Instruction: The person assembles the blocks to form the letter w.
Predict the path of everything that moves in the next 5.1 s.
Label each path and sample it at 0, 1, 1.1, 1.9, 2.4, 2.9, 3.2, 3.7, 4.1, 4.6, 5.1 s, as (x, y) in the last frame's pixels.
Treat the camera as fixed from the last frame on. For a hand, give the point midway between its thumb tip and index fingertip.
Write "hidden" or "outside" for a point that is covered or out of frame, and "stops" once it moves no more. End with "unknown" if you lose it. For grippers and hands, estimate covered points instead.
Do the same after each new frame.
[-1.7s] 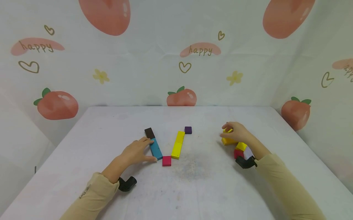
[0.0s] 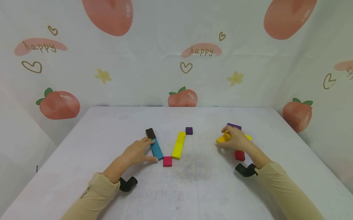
orange rectangular block: (223, 139) (207, 139) (206, 139) (201, 139) stops
right hand: (220, 139) (204, 139) (204, 139) (200, 140) (198, 140) (197, 139) (197, 138) (197, 138) (197, 137) (208, 133) (229, 130)

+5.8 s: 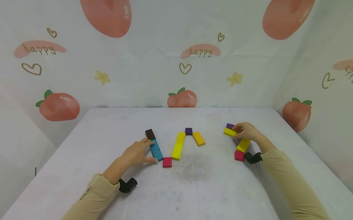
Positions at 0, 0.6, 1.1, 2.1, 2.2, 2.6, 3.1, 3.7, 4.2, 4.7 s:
yellow rectangular block: (231, 133) (229, 131) (222, 132) (213, 142) (212, 143) (209, 149) (208, 150) stops
right hand: (233, 134) (231, 133) (223, 134) (214, 144) (213, 146) (211, 151) (209, 155) stops

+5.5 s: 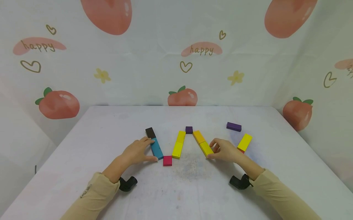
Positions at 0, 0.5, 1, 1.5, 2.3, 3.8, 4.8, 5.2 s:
red square block: (242, 151) (242, 151) (242, 151) (238, 154) (231, 154) (219, 158) stops
right hand: (208, 154) (214, 150) (231, 149) (235, 153) (228, 154) (216, 159) stops

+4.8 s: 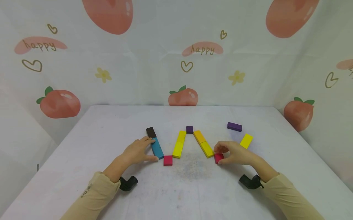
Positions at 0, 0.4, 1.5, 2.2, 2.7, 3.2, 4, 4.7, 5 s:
yellow rectangular block: (246, 141) (246, 141) (246, 141) (245, 143) (240, 142) (235, 142) (229, 144) stops
right hand: (216, 159) (216, 159) (244, 139) (242, 142) (238, 141) (233, 142) (227, 144) stops

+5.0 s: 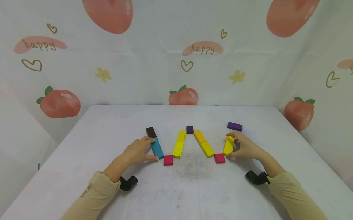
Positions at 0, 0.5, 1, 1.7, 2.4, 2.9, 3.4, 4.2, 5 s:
right hand: (226, 147) (226, 147) (225, 147) (226, 148) (229, 139) (237, 126) (234, 126) stops

